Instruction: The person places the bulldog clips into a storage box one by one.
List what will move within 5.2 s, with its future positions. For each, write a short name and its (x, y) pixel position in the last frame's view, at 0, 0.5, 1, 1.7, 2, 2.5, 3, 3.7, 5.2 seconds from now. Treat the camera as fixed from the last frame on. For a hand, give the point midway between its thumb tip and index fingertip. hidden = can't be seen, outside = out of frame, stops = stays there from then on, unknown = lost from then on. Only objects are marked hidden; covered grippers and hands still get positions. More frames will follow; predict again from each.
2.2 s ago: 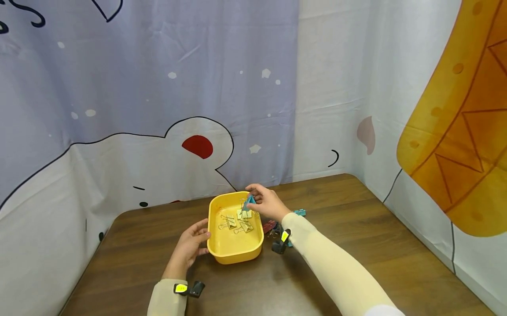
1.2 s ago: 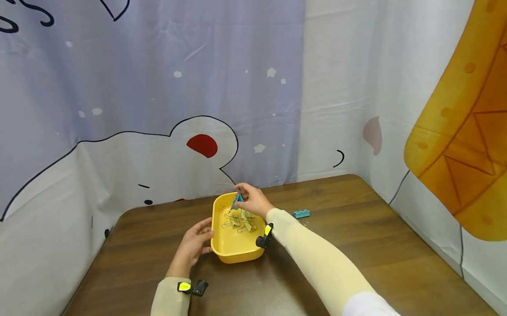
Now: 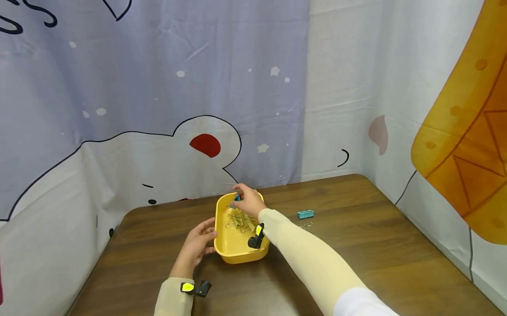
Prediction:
right hand: (232, 195) (234, 194) (236, 196) (240, 194) (241, 193) (247, 187) (270, 186) (291, 195) (300, 211)

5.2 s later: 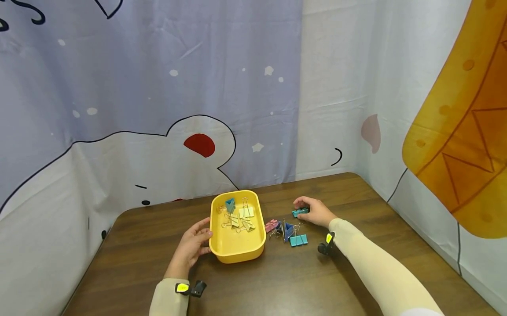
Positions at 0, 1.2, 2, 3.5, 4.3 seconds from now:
teal bulldog clip: (299, 212) (297, 204) (278, 197) (248, 206) (251, 215)
right hand: (294, 209) (292, 202) (273, 196) (247, 200) (253, 195)

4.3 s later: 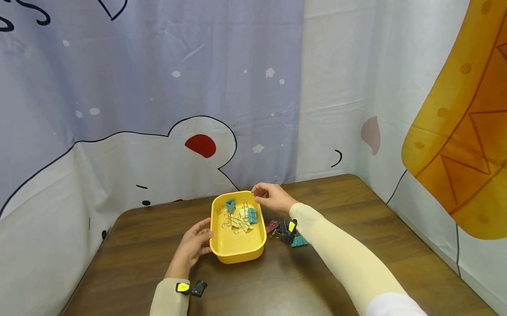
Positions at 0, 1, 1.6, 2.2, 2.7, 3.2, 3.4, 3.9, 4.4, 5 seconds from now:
blue bulldog clip: (288, 230) (288, 230) (288, 230) (289, 230) (288, 229) (288, 223) (289, 219) (286, 213) (278, 209) (261, 212)
right hand: (254, 195) (280, 203) (282, 218) (283, 224) (283, 223) (283, 216) (285, 211) (281, 206) (273, 203) (256, 207)

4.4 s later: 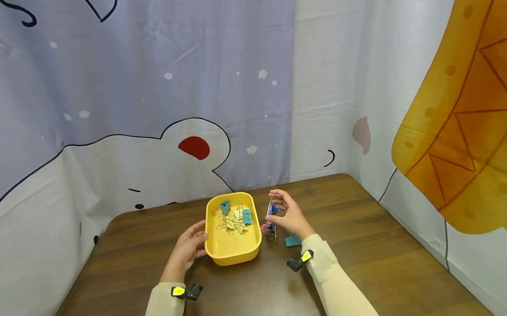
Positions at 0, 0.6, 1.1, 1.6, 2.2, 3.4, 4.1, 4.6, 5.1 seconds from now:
blue bulldog clip: (273, 210) (256, 213) (251, 214) (246, 245) stops
right hand: (268, 204) (251, 208) (246, 209) (251, 201) (264, 197) (268, 208) (285, 218) (286, 228) (284, 231)

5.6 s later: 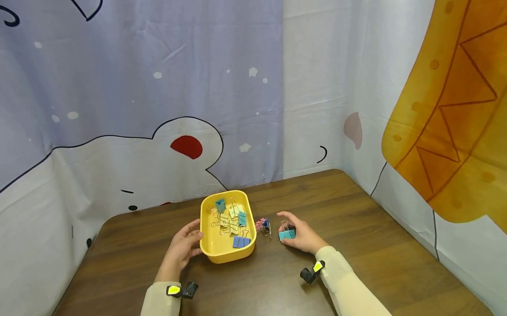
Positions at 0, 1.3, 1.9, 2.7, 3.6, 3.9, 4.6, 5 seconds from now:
teal bulldog clip: (287, 234) (270, 218) (249, 221) (231, 243) stops
right hand: (278, 226) (264, 209) (244, 211) (238, 213) (259, 213) (261, 216) (263, 221) (264, 222)

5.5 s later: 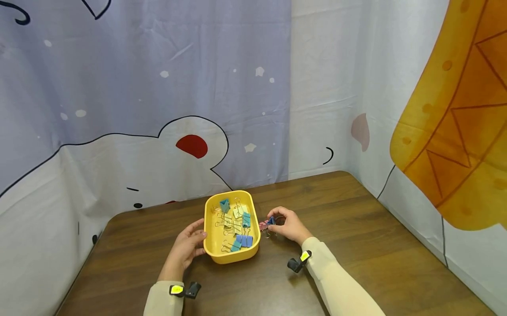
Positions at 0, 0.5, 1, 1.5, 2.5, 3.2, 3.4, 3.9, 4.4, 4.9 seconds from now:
blue bulldog clip: (272, 220) (273, 219) (273, 218) (269, 212) (240, 242) stops
right hand: (268, 221) (268, 220) (270, 217) (266, 211) (238, 217) (256, 208) (260, 210) (259, 217) (258, 222) (258, 224)

